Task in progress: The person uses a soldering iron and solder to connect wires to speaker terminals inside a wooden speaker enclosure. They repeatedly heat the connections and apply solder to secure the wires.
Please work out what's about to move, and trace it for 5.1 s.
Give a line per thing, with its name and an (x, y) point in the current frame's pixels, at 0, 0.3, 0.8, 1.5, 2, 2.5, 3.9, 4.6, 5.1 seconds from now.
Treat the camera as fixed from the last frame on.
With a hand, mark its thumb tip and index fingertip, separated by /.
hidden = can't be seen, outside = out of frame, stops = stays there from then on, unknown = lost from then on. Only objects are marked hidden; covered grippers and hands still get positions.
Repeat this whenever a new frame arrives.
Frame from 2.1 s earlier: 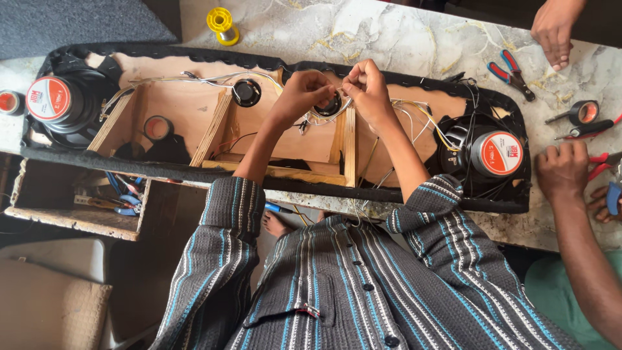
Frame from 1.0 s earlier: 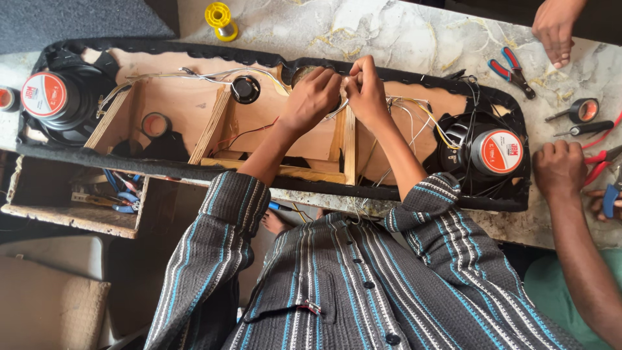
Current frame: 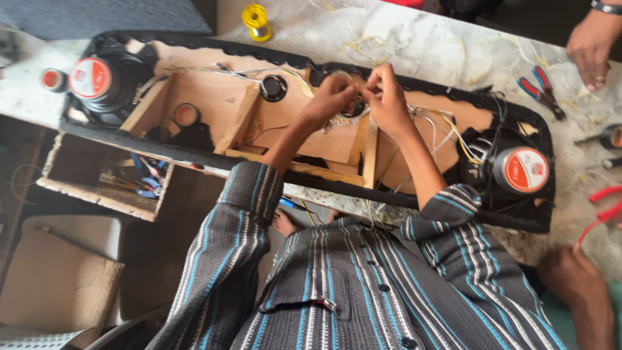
round tin of soldering flux: (338, 79) (338, 79) (338, 79) (355, 83) (363, 79) (361, 79) (337, 87) (326, 101) (319, 111)
white speaker wire leads: (363, 105) (360, 104) (360, 110) (370, 97) (369, 93) (368, 89) (380, 86) (361, 106) (358, 115)
left hand: (359, 87)/(357, 97) (298, 45)/(293, 56) (271, 83)/(263, 71) (359, 103)/(352, 64) (367, 98)/(359, 59) (368, 100)/(359, 59) (354, 103)/(328, 71) (354, 93)/(352, 92) (297, 110)/(279, 81)
right hand: (364, 90)/(374, 80) (363, 91)/(374, 80) (372, 95)/(384, 80) (376, 86)/(390, 72) (376, 85)/(387, 70) (376, 82)/(391, 68) (388, 79)/(407, 70) (362, 90)/(379, 75) (362, 95)/(376, 79)

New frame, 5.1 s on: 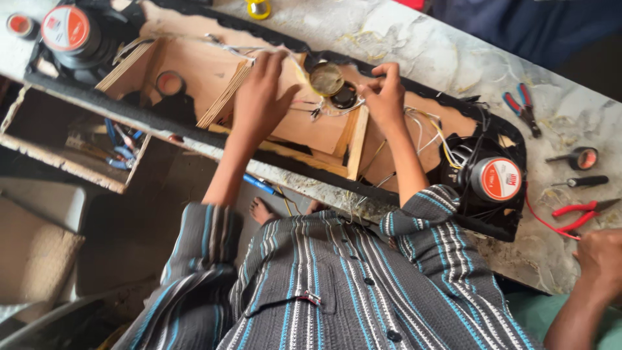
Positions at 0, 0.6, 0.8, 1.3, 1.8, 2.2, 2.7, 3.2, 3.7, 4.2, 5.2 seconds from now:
blue soldering iron with yellow cord: (257, 183) (257, 183) (256, 196) (235, 246) (230, 189) (336, 38) (312, 28) (314, 43) (311, 32) (317, 30) (305, 34)
yellow spool of solder: (258, 7) (258, 7) (258, 7) (258, 7) (258, 7) (258, 7) outside (250, 3) outside outside outside
white speaker wire leads: (361, 100) (283, 166) (283, 166) (283, 166) (283, 166) hidden hidden hidden hidden hidden hidden
left hand: (297, 87)/(284, 52) (240, 194)/(250, 199) (261, 193)/(267, 196) (235, 255)/(237, 247) (218, 221)/(231, 214) (247, 56)/(242, 47) outside (243, 16)/outside (243, 4)/outside (242, 5)/outside (233, 8)/outside
right hand: (361, 87)/(377, 73) (414, 147)/(428, 143) (393, 218)/(405, 215) (307, 266)/(307, 255) (210, 250)/(201, 233) (329, 48)/(335, 44) (319, 24)/(320, 34) (319, 35)/(323, 47) (318, 26)/(318, 36) (325, 24)/(326, 35) (313, 29)/(313, 39)

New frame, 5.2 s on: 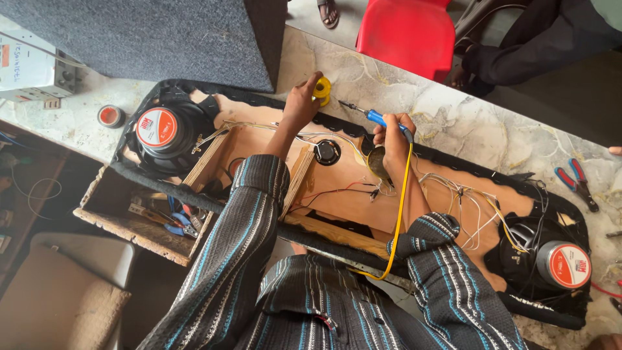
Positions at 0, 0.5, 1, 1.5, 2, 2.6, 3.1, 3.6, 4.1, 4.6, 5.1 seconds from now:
blue soldering iron with yellow cord: (377, 118) (448, 131) (608, 223) (590, 208) (579, 208) (557, 197) (511, 171) (516, 171) (485, 167) (480, 166) (475, 166)
yellow spool of solder: (321, 90) (323, 92) (346, 88) (346, 88) (346, 88) (346, 88) (346, 88) (346, 88) (346, 88) hidden hidden
left hand: (317, 100)/(321, 74) (322, 101)/(321, 71) (431, 148)/(429, 154) (417, 152)/(419, 157) (414, 145)/(416, 147) (409, 146)/(410, 148) (409, 150)/(410, 149) (407, 149)/(406, 149) (407, 151)/(406, 147) (411, 154)/(407, 137) (412, 155)/(407, 137)
right hand: (388, 115)/(387, 122) (465, 137)/(460, 140) outside (621, 223)/(616, 220) (609, 221)/(603, 217) (585, 208)/(580, 207) (531, 169)/(527, 172) (535, 170)/(531, 173) (500, 164)/(499, 165) (494, 162)/(492, 164) (488, 160)/(487, 163)

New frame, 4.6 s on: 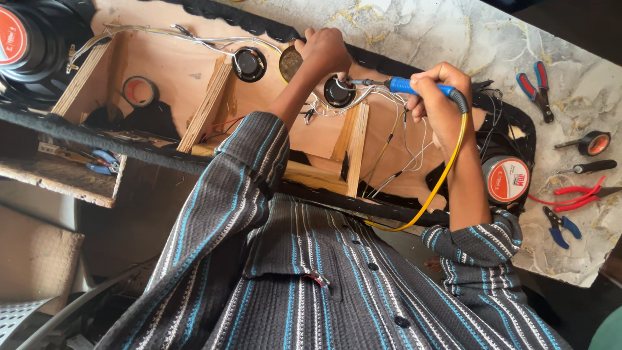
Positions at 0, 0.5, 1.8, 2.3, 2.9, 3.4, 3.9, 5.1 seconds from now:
blue soldering iron with yellow cord: (402, 86) (397, 85) (395, 78) (393, 78) (397, 79) (451, 106) (455, 116) (458, 123)
left hand: (340, 77)/(334, 56) (340, 78)/(335, 55) (341, 79)/(335, 55) (342, 79)/(336, 54) (342, 80)/(337, 54) (341, 80)/(337, 56) (340, 77)/(333, 58) (339, 70)/(339, 69)
right hand: (416, 79)/(415, 82) (410, 77)/(409, 81) (407, 68)/(407, 75) (404, 68)/(405, 74) (410, 69)/(411, 75) (474, 102)/(469, 105) (479, 113)/(473, 115) (486, 121)/(479, 126)

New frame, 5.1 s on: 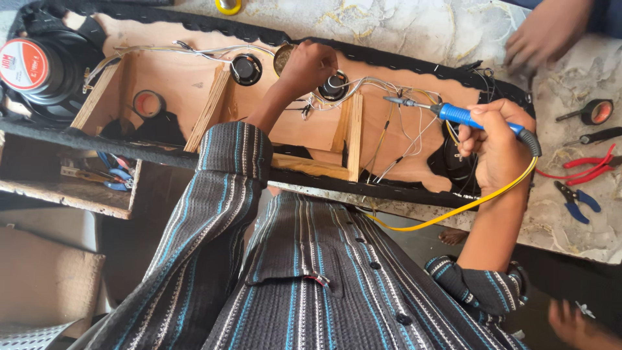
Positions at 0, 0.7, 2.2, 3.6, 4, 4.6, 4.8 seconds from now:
blue soldering iron with yellow cord: (454, 114) (453, 115) (441, 113) (447, 131) (444, 128) (449, 135) (466, 142)
left hand: (331, 69)/(331, 67) (330, 76)/(329, 73) (330, 90)/(342, 74) (329, 86)/(328, 87) (328, 90)/(328, 91) (334, 90)/(334, 85) (330, 87)/(338, 87)
right hand: (482, 109)/(476, 115) (475, 110)/(472, 119) (466, 111)/(461, 113) (471, 132)/(469, 136) (469, 130)/(466, 134) (475, 134)/(469, 137) (489, 147)/(484, 147)

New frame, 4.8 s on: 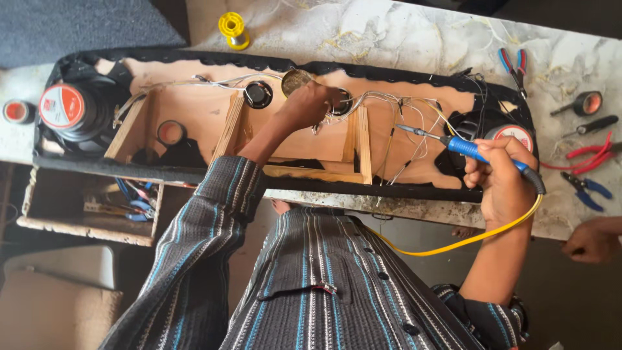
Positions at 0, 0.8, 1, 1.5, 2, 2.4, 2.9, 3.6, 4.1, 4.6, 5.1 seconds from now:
blue soldering iron with yellow cord: (463, 147) (469, 166) (463, 155) (440, 125) (413, 114) (394, 108) stops
left hand: (328, 106)/(335, 105) (342, 103)/(347, 100) (341, 102)/(344, 102) (342, 100)/(341, 92) stops
right hand: (486, 150)/(480, 149) (493, 170)/(487, 169) (485, 158)/(478, 157) (458, 123)/(456, 126) (425, 113)/(424, 114) (402, 104)/(403, 107) stops

